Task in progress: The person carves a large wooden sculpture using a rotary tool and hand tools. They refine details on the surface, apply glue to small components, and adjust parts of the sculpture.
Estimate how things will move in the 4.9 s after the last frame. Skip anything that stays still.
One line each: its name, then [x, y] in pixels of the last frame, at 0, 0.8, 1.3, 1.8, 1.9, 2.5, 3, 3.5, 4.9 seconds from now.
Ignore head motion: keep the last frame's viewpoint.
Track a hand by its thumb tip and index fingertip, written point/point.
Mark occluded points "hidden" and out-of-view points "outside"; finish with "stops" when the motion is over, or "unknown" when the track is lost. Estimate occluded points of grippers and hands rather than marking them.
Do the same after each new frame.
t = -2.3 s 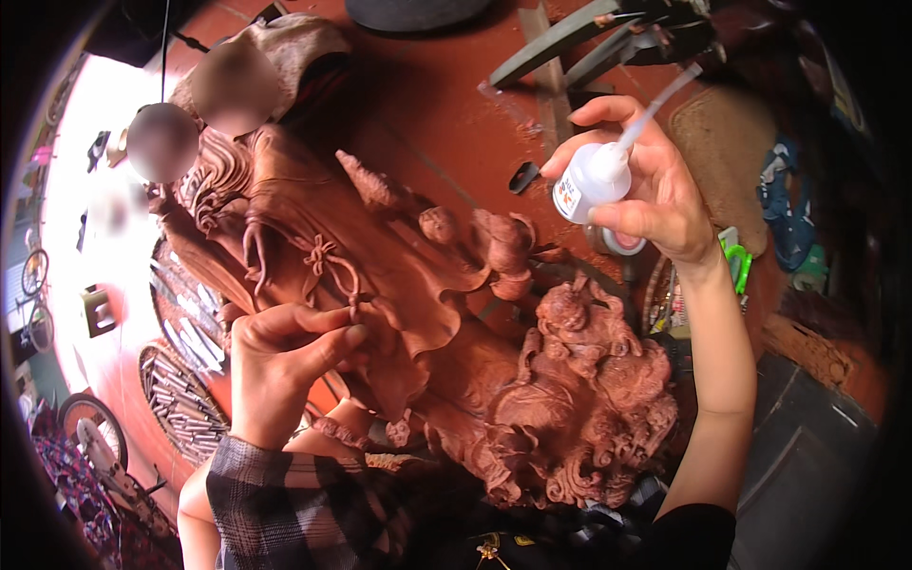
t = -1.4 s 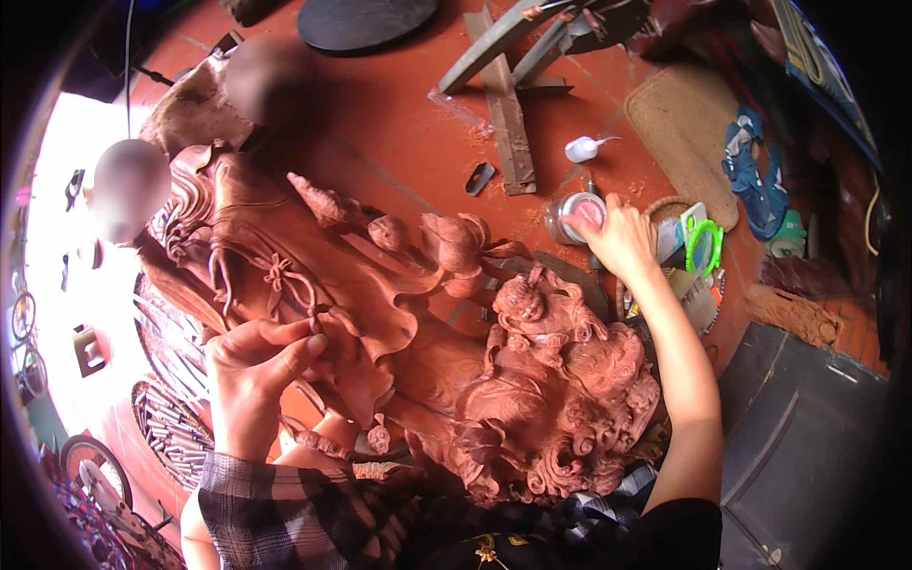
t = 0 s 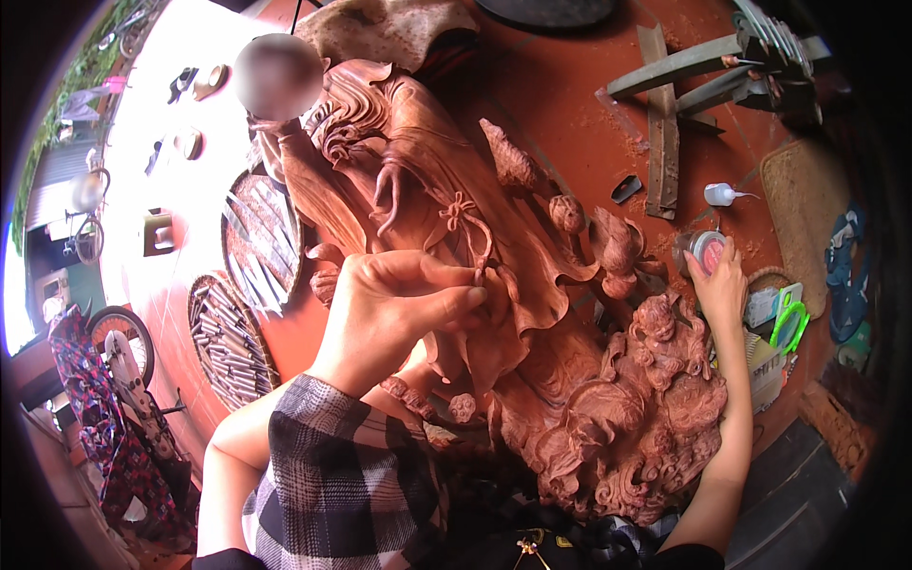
small clear jar of wood dust: [698, 252] [695, 253] [695, 248] [697, 247] [700, 247] [761, 313] [686, 568] [681, 564] [685, 550]
round jar lid with pink label: [711, 252] [708, 254] [703, 250] [708, 248] [709, 247] [773, 300] outside [687, 564] [691, 551]
left hand: [478, 293]/[471, 290] [462, 289]/[457, 284] [442, 285]/[437, 278] [442, 288]/[438, 280] [443, 288]/[440, 281] [443, 287]/[441, 277] [442, 270]/[437, 260] [436, 261]/[436, 254] [447, 279]/[445, 270]
right hand: [691, 253]/[731, 237] [686, 258]/[730, 237] [679, 257]/[727, 234] [681, 260]/[732, 232] [679, 259]/[729, 235] [756, 341]/[782, 272] outside/[723, 541] outside/[720, 543] outside/[736, 507]

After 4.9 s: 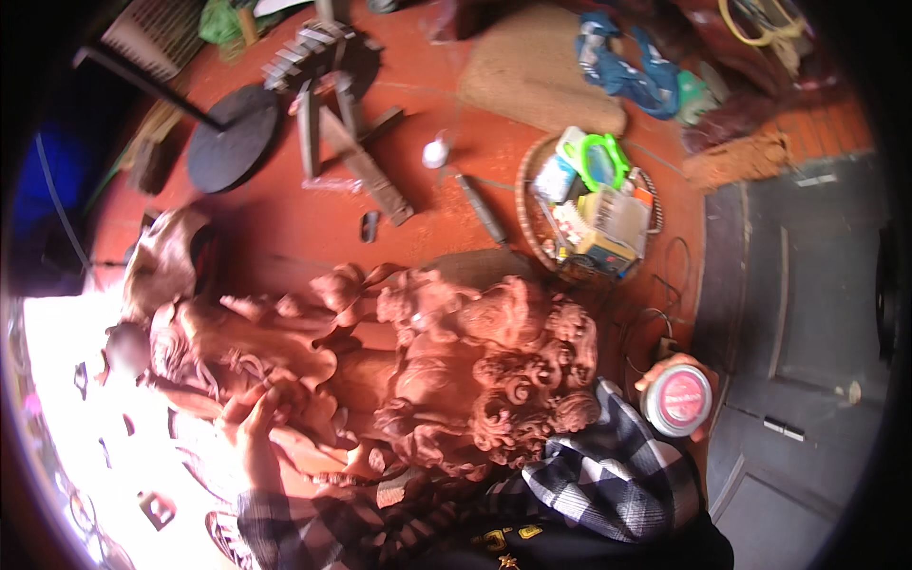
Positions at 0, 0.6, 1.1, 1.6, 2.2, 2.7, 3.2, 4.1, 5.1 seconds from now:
small clear jar of wood dust: [673, 403] [676, 390] [664, 405] [607, 557] [486, 169] [470, 191] [498, 162] [458, 158] [501, 140]
round jar lid with pink label: [680, 399] [680, 384] [673, 403] outside [451, 267] [422, 183] hidden hidden [419, 173]
left hand: [274, 393]/[273, 388] [280, 382]/[280, 376] [200, 410]/[201, 389] outside [586, 93]/[447, 108] [448, 144]/[447, 170] [453, 110]/[480, 139] [446, 111]/[464, 126] [275, 129]/[302, 118]
right hand: [665, 433]/[679, 330] [637, 399]/[647, 305] [662, 444]/[665, 308] outside [459, 236]/[497, 125] [461, 218]/[478, 161] [482, 200]/[518, 123] [491, 158]/[487, 151] [521, 131]/[522, 132]

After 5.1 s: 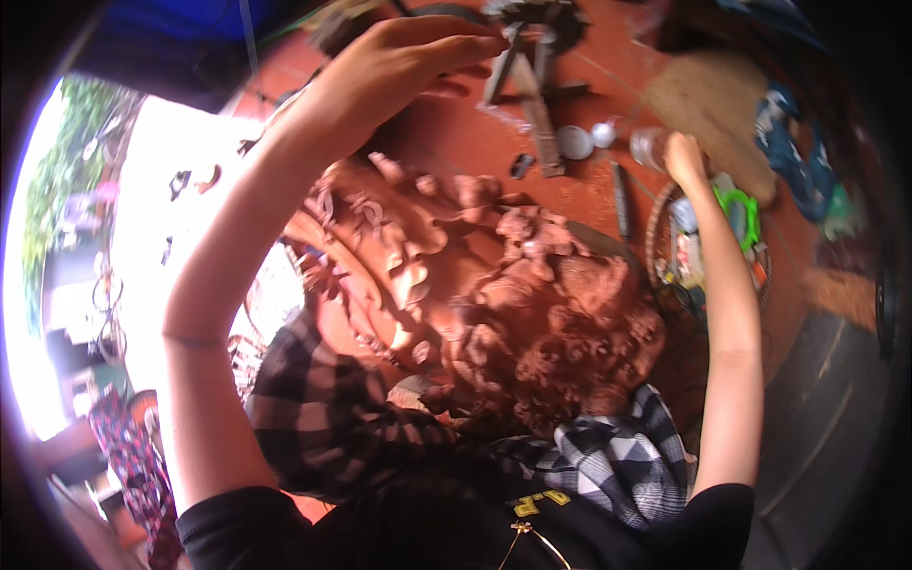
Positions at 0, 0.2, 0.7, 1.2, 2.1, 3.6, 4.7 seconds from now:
small clear jar of wood dust: [651, 147] [644, 150] [622, 143] stops
left hand: [477, 43]/[495, 46] [272, 201]/[292, 194] [290, 250]/[301, 239] [261, 278]/[270, 266] [272, 286]/[281, 277] [270, 279]/[277, 272] [259, 271]/[272, 263]
right hand: [671, 147]/[672, 148] [655, 160]/[658, 158] [473, 210]/[458, 211] [405, 231]/[386, 234] [418, 248]/[389, 240] [435, 243]/[423, 229] [418, 275]/[432, 240]

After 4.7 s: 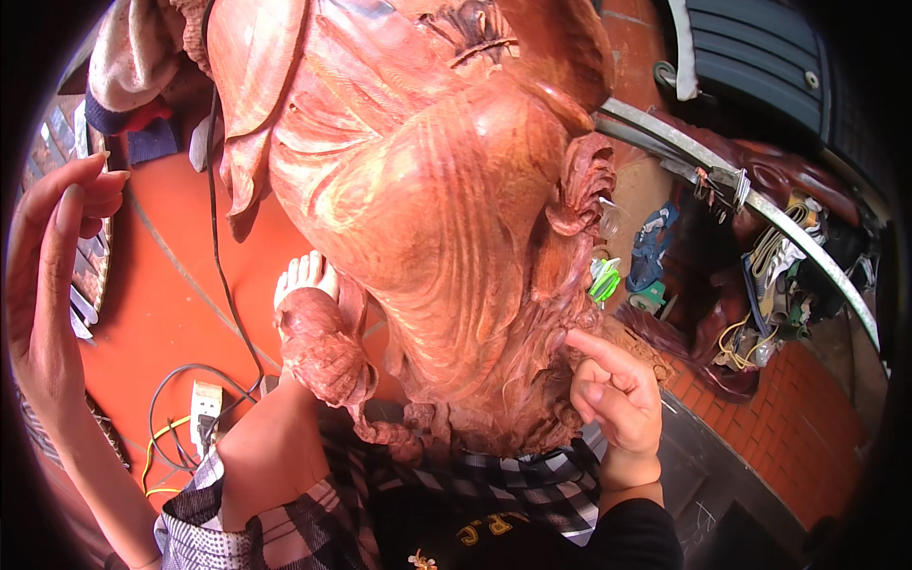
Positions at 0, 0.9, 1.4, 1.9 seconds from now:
left hand: [56, 215]/[84, 170] [56, 240]/[72, 204] [46, 196]/[58, 168] [35, 213]/[54, 166]
right hand: [582, 390]/[568, 326] [604, 365]/[599, 338] [608, 322]/[607, 316] [587, 196]/[583, 175]

